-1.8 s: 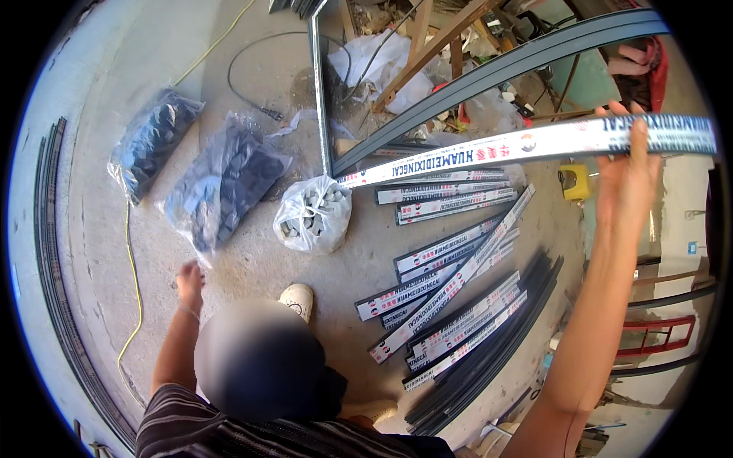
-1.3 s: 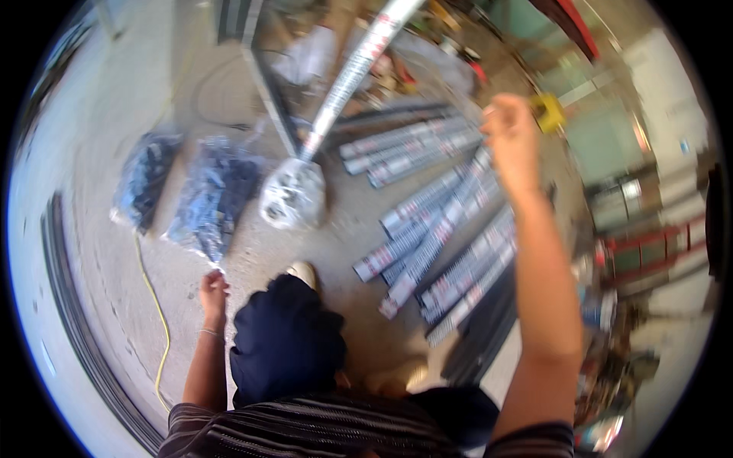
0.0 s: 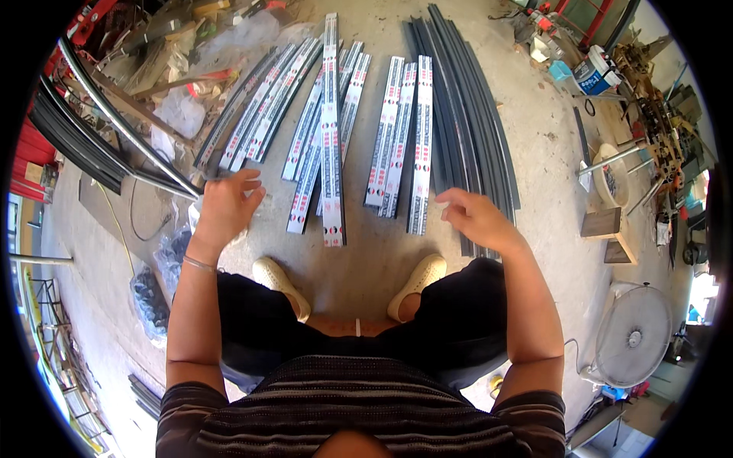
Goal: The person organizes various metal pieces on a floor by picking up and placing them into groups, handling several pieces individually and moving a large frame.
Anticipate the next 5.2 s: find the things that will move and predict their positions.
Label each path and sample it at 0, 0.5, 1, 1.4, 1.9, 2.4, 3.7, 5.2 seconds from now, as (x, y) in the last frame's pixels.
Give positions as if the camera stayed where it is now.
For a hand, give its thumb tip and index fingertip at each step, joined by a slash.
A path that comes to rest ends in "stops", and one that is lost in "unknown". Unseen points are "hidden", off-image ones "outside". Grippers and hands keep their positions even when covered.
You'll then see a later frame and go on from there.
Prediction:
long white-labelled metal profile: (332, 132) (332, 132) (335, 113) (356, 118) (471, 86) (501, 139) (508, 151) (508, 151)
bunch of white-labelled metal profiles: (310, 166) (310, 166) (310, 166) (310, 166) (310, 166) (310, 166) (310, 166) (403, 153)
left hand: (260, 188)/(256, 176) (214, 171)/(215, 143) (213, 186)/(196, 141) (225, 176)/(215, 140) (226, 178)/(218, 149) (227, 171)/(225, 150) (153, 184)/(140, 164) (161, 182)/(158, 170)
right hand: (449, 210)/(443, 199) (383, 218)/(389, 211) (331, 216)/(357, 203) (363, 179)/(363, 186) (470, 194)/(495, 189) (496, 227)/(513, 225) (330, 222)/(331, 221) (407, 211)/(404, 223)

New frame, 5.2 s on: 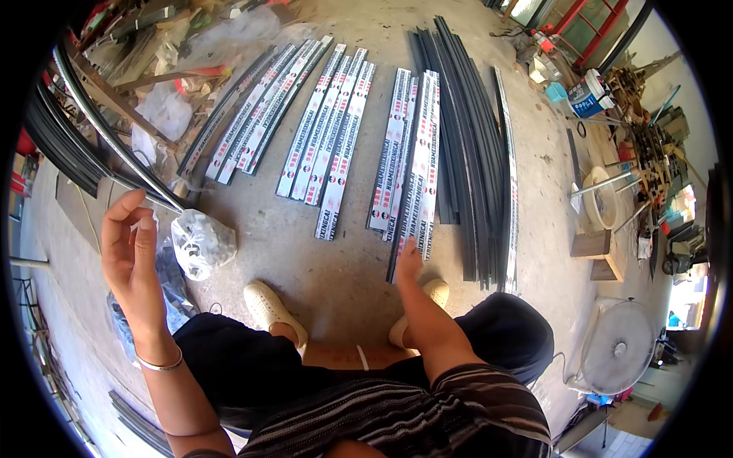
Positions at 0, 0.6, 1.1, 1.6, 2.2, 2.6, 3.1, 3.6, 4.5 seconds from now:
bunch of white-labelled metal profiles: (415, 177) (430, 180) (448, 163) (439, 166) (443, 164) (399, 156) (365, 144) (346, 140) (355, 134)
left hand: (145, 215)/(141, 196) (227, 236)/(229, 214) (264, 280)/(265, 241) (269, 289)/(268, 247) (272, 288)/(267, 244) (273, 299)/(272, 253) (271, 298)/(271, 252) (284, 321)/(284, 278) (311, 225)/(308, 225)
right hand: (410, 235)/(404, 247) (424, 235)/(420, 246) (442, 222)/(433, 234) (413, 224)/(435, 228) (432, 220)/(422, 218) (372, 225)/(381, 213) (353, 215)/(375, 210) (325, 211)/(359, 193) (330, 208)/(352, 207)

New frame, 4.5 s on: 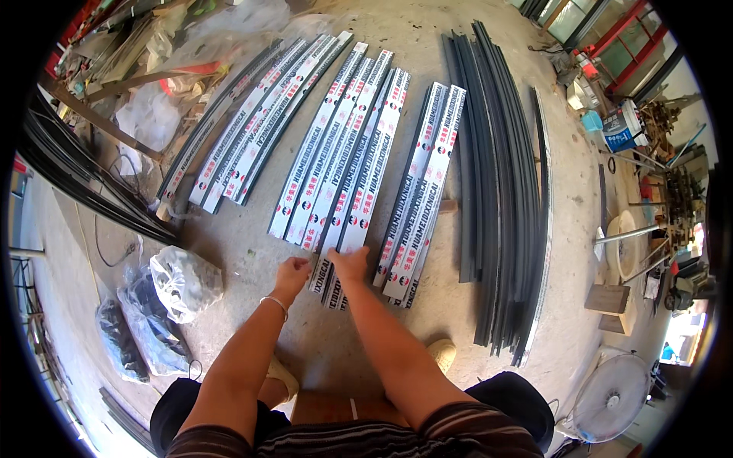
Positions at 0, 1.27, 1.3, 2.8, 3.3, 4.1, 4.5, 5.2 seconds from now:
white-labelled metal profiles: (281, 117) (281, 117) (281, 117) (281, 152) (281, 154) (267, 151) stops
bunch of white-labelled metal profiles: (329, 147) (329, 147) (329, 147) (329, 147) (329, 147) (336, 149) (342, 146) (349, 140)
left hand: (309, 265)/(306, 262) (271, 246)/(270, 238) (264, 242)/(262, 231) (263, 246)/(252, 237) (260, 243)/(255, 234) (292, 221)/(273, 206) (292, 212)/(281, 198) (333, 227)/(314, 208)

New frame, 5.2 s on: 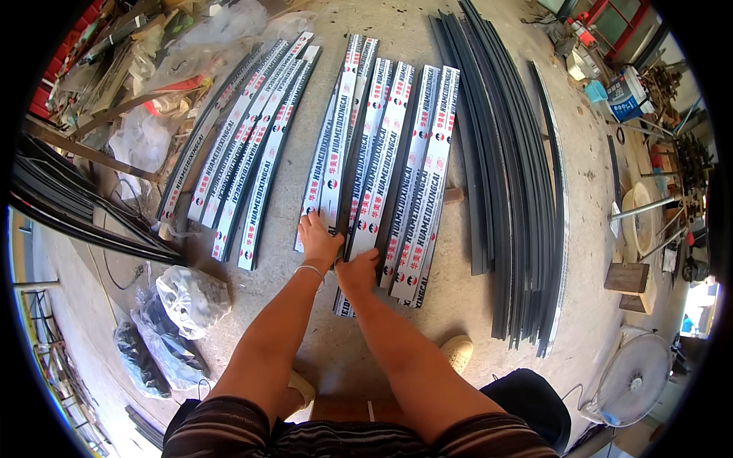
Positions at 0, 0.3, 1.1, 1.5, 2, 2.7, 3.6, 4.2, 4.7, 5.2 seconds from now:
bunch of white-labelled metal profiles: (379, 169) (383, 173) (384, 184) (385, 203) (493, 214) (640, 219) (604, 209) (588, 208) (574, 202) (556, 211)
bunch of white-labelled metal profiles: (338, 140) (342, 140) (331, 164) (337, 217) (318, 253) (379, 278) (423, 302) (330, 299) (465, 318) (488, 295)
left hand: (336, 230)/(315, 212) (337, 231)/(322, 212) (322, 270)/(305, 252) (341, 317)/(319, 297) (333, 354)/(314, 333) (352, 361)/(334, 337) (359, 375)/(347, 358) (334, 362)/(314, 348) (396, 357)/(389, 338) (392, 333)/(390, 316)
right hand: (340, 256)/(367, 251) (340, 258)/(369, 253) (347, 266)/(372, 260) (369, 269)/(386, 257) (437, 306)/(465, 298) (590, 296)/(604, 289) (576, 325)/(602, 308) (566, 321)/(592, 301) (562, 334)/(589, 313) (550, 337)/(577, 309)

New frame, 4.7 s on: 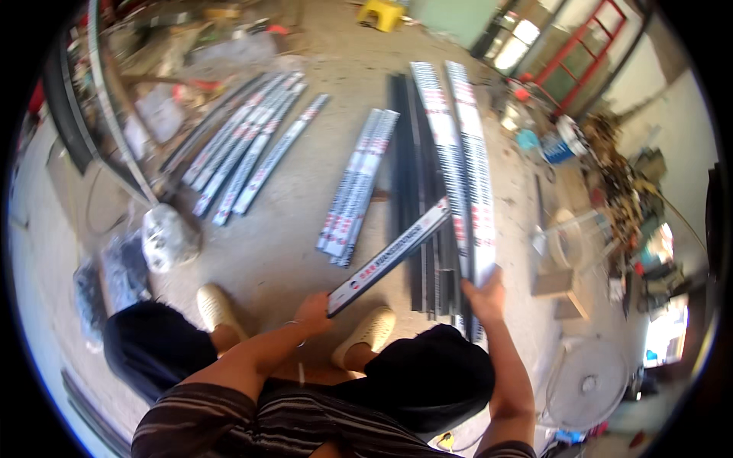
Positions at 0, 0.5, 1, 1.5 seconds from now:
bunch of white-labelled metal profiles: (467, 177) (455, 185) (423, 173) (357, 182)
bunch of white-labelled metal profiles: (389, 258) (409, 250) (384, 262) (384, 262)
left hand: (334, 313)/(330, 294) (333, 298)/(333, 282) (274, 275)/(280, 262) (220, 296)/(225, 264)
right hand: (472, 280)/(498, 268) (462, 281)/(486, 266) (461, 267)/(485, 247) (360, 240)/(377, 237)

